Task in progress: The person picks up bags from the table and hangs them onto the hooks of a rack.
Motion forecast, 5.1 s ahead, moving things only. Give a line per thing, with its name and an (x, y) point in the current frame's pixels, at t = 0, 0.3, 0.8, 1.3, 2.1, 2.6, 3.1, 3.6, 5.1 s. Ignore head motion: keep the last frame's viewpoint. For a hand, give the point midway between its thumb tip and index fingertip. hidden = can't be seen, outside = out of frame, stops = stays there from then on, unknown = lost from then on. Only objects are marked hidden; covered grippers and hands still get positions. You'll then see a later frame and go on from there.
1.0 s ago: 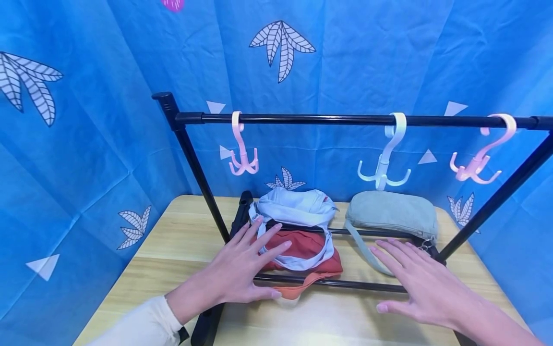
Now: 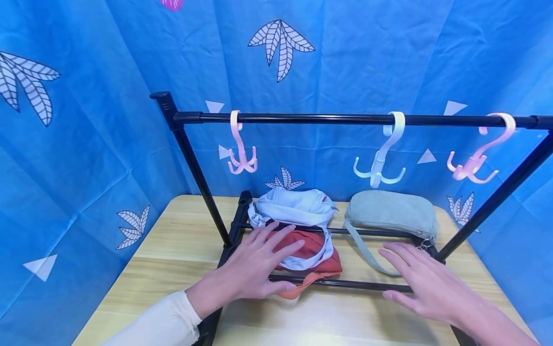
right hand: (377, 273) (380, 272) (386, 270) (390, 271) (395, 273) (396, 275) (395, 275) (393, 276) (390, 277)

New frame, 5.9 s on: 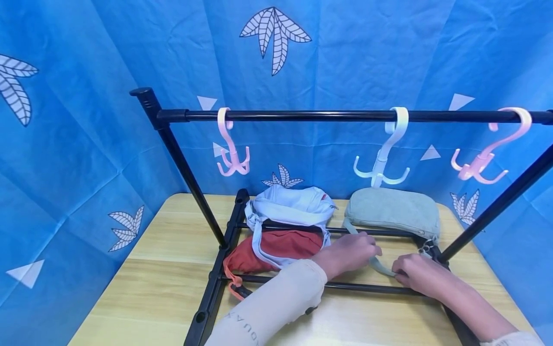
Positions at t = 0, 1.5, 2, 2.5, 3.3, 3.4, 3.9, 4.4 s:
left hand: (374, 258) (368, 258) (365, 254) (370, 244) (375, 235) (376, 234) (375, 232) (377, 228)
right hand: (396, 281) (395, 275) (401, 271) (405, 256) (410, 245) (412, 243) (415, 239) (422, 238)

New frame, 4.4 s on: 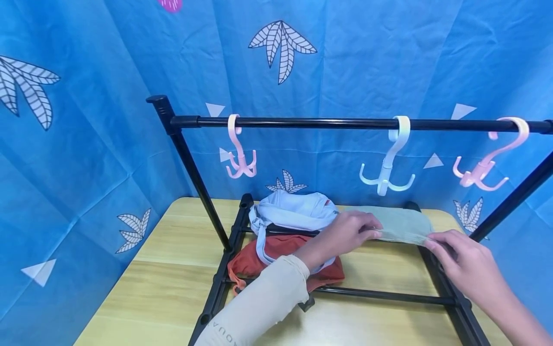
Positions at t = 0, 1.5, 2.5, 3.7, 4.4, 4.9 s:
sage green shoulder bag: (396, 224) (401, 235) (407, 247) (422, 278) (445, 288) (451, 277)
left hand: (380, 233) (383, 225) (394, 219) (417, 211) (436, 198) (437, 189)
right hand: (424, 243) (437, 239) (460, 225) (499, 212) (527, 199) (528, 192)

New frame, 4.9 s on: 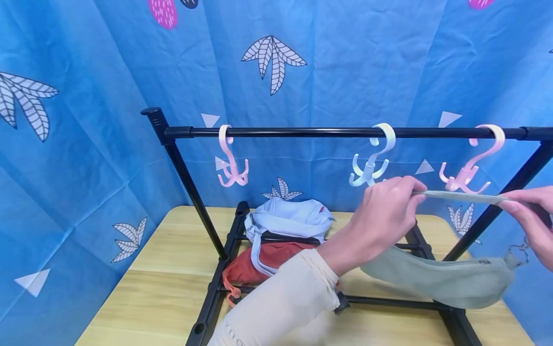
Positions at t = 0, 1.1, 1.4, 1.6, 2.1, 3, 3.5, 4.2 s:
sage green shoulder bag: (438, 280) (444, 269) (437, 258) (439, 258) (436, 259) (436, 269) (433, 272) (433, 280)
left hand: (422, 194) (426, 175) (425, 173) (426, 171) (425, 170) (426, 184) (427, 189) (425, 201)
right hand: (509, 196) (516, 173) (517, 169) (517, 167) (513, 168) (500, 182) (508, 190) (497, 201)

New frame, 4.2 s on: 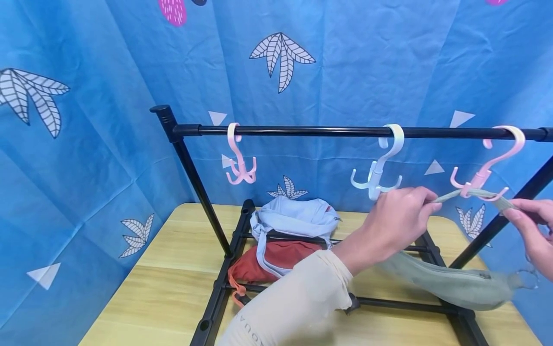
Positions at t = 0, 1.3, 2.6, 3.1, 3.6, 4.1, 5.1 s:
sage green shoulder bag: (443, 284) (445, 286) (445, 288) (440, 288) (431, 283) (423, 281) (423, 281)
left hand: (436, 202) (419, 221) (394, 233) (384, 236) (371, 236) (360, 241) (335, 248)
right hand: (512, 204) (501, 216) (500, 234) (507, 237) (495, 239) (483, 247) (429, 257)

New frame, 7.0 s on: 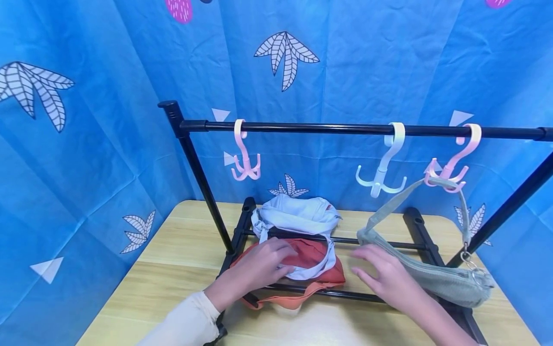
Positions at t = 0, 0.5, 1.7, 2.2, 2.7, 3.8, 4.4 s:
left hand: (292, 263) (284, 268) (275, 269) (276, 268) (275, 267) (275, 264) (274, 253)
right hand: (348, 264) (334, 268) (317, 271) (317, 268) (317, 266) (319, 264) (320, 258)

